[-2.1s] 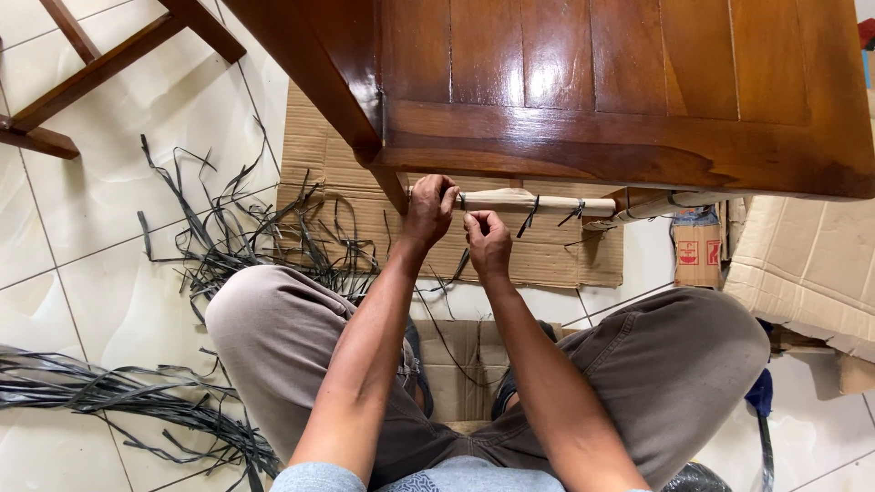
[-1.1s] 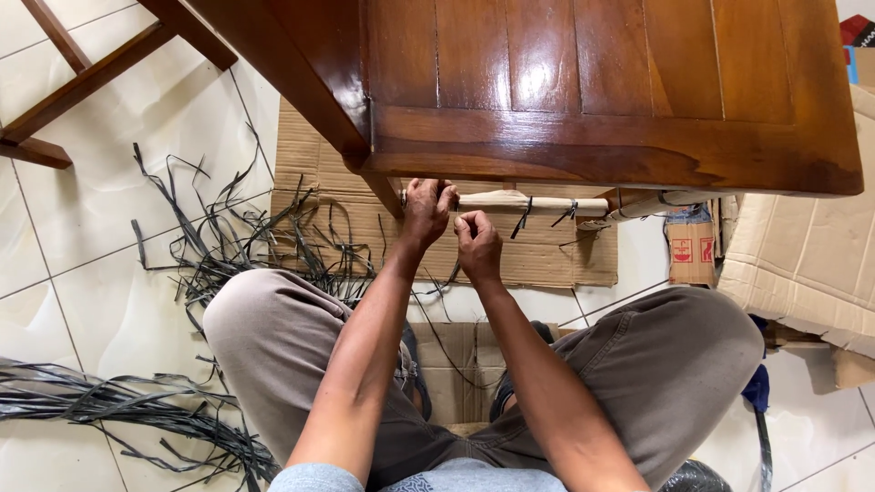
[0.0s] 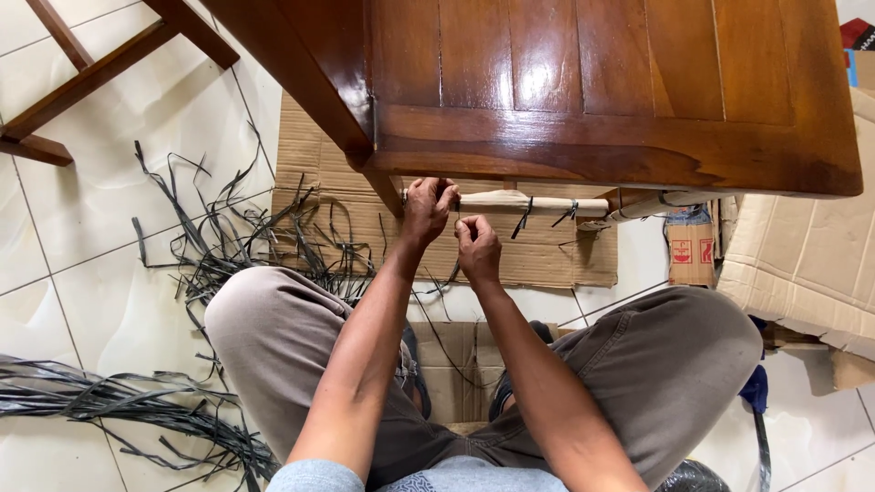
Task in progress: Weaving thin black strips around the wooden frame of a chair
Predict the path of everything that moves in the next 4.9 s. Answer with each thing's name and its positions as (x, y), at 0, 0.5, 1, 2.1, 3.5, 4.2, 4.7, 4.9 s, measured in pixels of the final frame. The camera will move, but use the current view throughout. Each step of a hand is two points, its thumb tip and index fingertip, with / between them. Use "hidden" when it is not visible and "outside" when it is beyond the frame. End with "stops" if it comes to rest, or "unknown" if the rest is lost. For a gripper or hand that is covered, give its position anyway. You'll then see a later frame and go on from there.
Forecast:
left hand: (454, 189)/(453, 190) (458, 203)/(456, 191) (457, 204)/(454, 190) (455, 205)/(451, 186) (455, 205)/(451, 185) (455, 205)/(453, 187) (460, 208)/(460, 204) (460, 210)/(462, 206)
right hand: (459, 223)/(457, 227) (458, 223)/(457, 220) (464, 219)/(464, 203) (466, 203)/(463, 203) stops

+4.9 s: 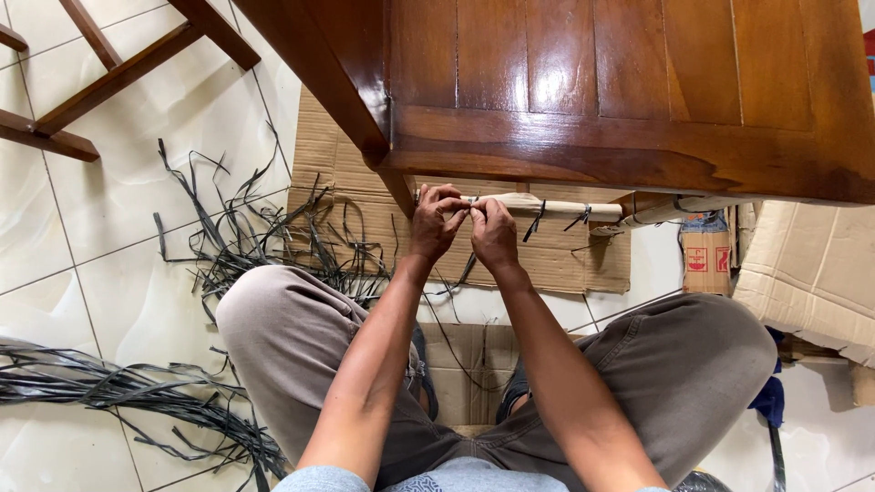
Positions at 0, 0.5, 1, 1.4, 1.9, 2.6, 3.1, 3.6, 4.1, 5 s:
long thin black strip: (450, 347) (450, 347) (450, 347) (450, 347) (450, 347) (450, 347) (450, 347) (450, 347) (444, 331) (431, 321)
left hand: (467, 212)/(469, 208) (466, 209)/(468, 207) (463, 207)/(463, 204) (462, 207)/(463, 202) (459, 207)/(462, 202) (464, 233)/(465, 211) (428, 298)/(426, 293) (388, 315)/(386, 298) (368, 287)/(358, 278) (427, 293)/(425, 287)
right hand: (472, 210)/(471, 208) (469, 210)/(470, 210) (474, 220)/(474, 220) (472, 223)/(476, 226) (471, 229)/(472, 233) (453, 295)/(453, 298) (435, 319)/(435, 317) (401, 326)/(405, 323) (405, 313)/(406, 313) (420, 268)/(421, 263)

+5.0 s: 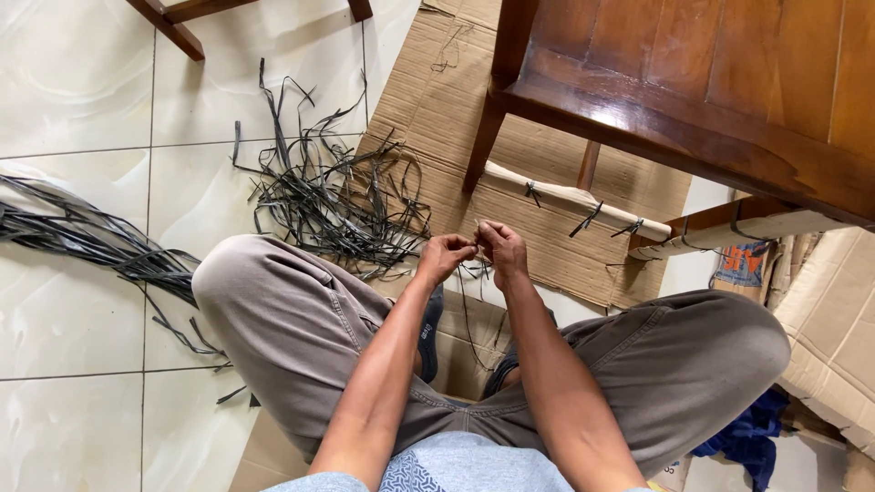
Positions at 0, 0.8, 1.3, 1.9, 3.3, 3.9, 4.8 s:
folded cardboard strip with red print: (741, 269) (741, 269) (741, 269) (741, 269) (758, 272) (731, 290) (627, 208)
long thin black strip: (462, 287) (460, 283) (475, 277) (497, 332) (468, 338) stops
left hand: (478, 252)/(476, 247) (432, 240)/(430, 239) (468, 220)/(456, 214) (548, 279)/(544, 280) (657, 288)/(661, 283) (664, 289)/(668, 281) (624, 238)/(618, 191)
right hand: (481, 224)/(482, 221) (490, 232)/(494, 228) (517, 245)/(517, 242) (589, 306)/(583, 307) (702, 318)/(709, 315) (679, 324)/(674, 329) (565, 246)/(571, 238)

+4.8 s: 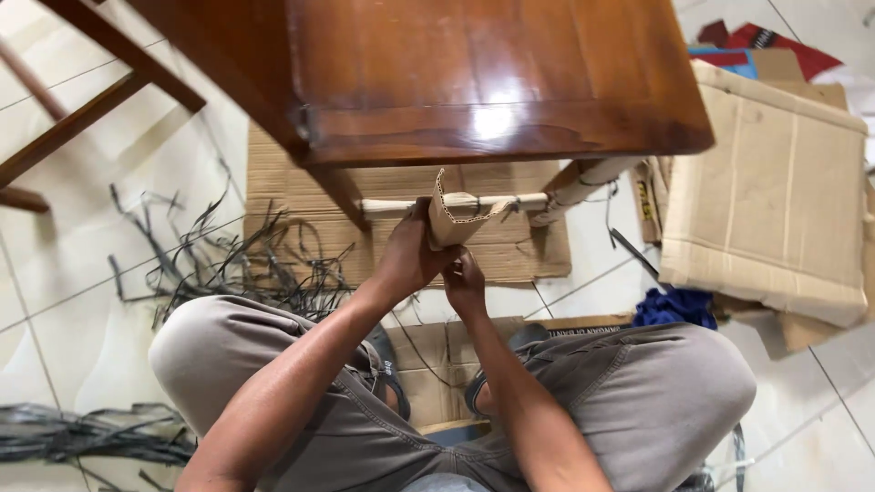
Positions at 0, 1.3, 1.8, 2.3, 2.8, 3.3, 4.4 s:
glossy wooden chair: (472, 68) (472, 68) (472, 68) (472, 68) (472, 68) (492, 71) (531, 27)
folded cardboard strip with red print: (458, 219) (344, 218) (344, 220) (341, 215) (340, 213) (346, 199) (407, 200)
left hand: (461, 251)/(440, 208) (358, 232)/(333, 190) (354, 229)/(324, 175) (364, 217)/(343, 197) (361, 211)/(345, 198) (363, 197)/(346, 178) (431, 199)/(395, 179)
right hand: (442, 264)/(443, 255) (353, 231)/(349, 206) (343, 235)/(356, 207) (357, 249)/(354, 229) (442, 181)/(449, 172) (436, 127)/(451, 135) (541, 55)/(538, 84)

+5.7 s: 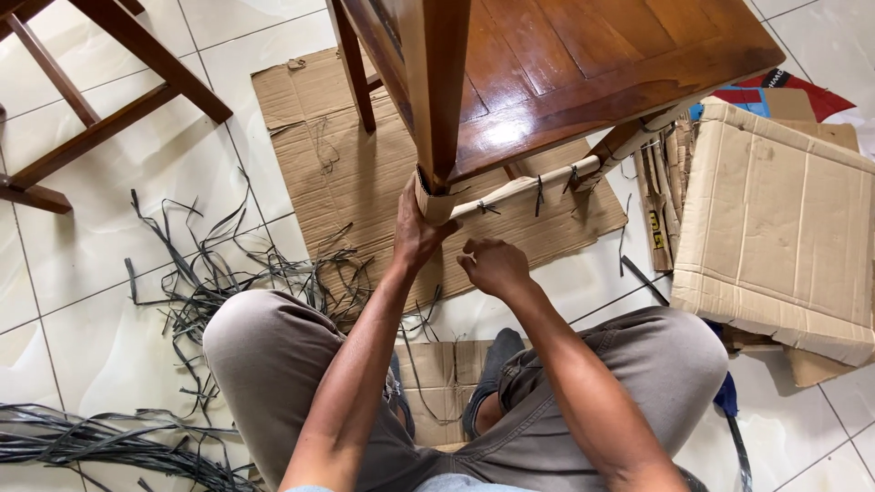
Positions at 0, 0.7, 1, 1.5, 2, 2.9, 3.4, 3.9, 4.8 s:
long thin black strip: (417, 383) (417, 383) (417, 383) (417, 383) (417, 383) (385, 331) (387, 331) (377, 331) (383, 326)
left hand: (465, 224)/(420, 171) (407, 267)/(395, 227) (374, 298)/(369, 271) (382, 343)/(387, 319) (328, 342)/(323, 321) (281, 315)/(274, 304) (339, 350)/(346, 329) (320, 353)/(317, 341) (206, 320)/(208, 317)
right hand: (465, 257)/(467, 253) (459, 296)/(465, 292) (440, 322)/(447, 312) (389, 340)/(395, 323) (335, 346)/(340, 325) (373, 305)/(378, 297) (370, 326)/(373, 313) stops

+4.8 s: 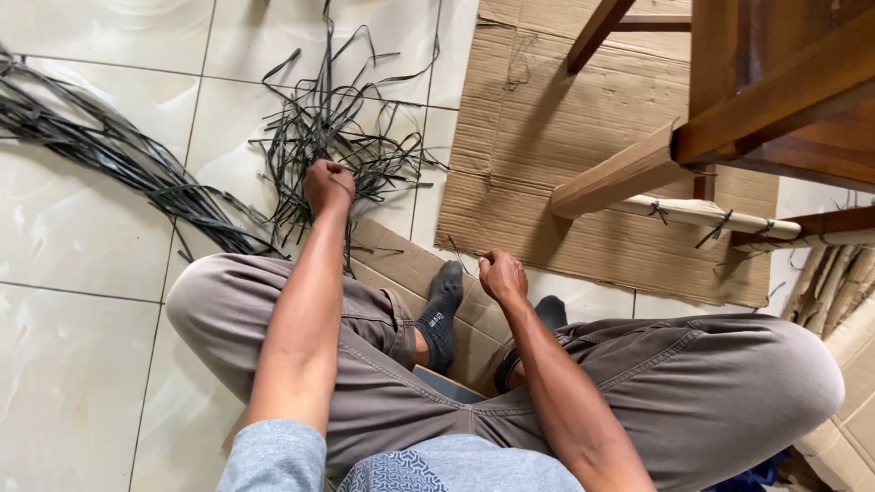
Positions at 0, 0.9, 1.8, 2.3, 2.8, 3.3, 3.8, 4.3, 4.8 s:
folded cardboard strip with red print: (618, 176) (618, 176) (618, 176) (618, 176) (618, 176) (618, 176) (618, 176) (629, 211) (638, 210)
long thin black strip: (465, 267) (467, 262) (462, 262) (458, 237) (481, 227) (529, 230) (549, 248) (572, 267) (589, 318)
left hand: (341, 173)/(342, 171) (277, 142)/(297, 144) (354, 235)/(351, 238) (436, 226)/(436, 222) (486, 229)/(484, 223) (518, 199)/(519, 195) (526, 171)/(538, 169) (626, 214)/(633, 222) (671, 238)/(663, 169)
right hand: (482, 260)/(483, 258) (475, 262)/(476, 261) (471, 268)/(471, 265) (463, 245)/(466, 236) (487, 241)/(480, 239) (560, 255)/(557, 259) (602, 282)/(598, 291) (608, 279)/(600, 265) (684, 299)/(683, 296)

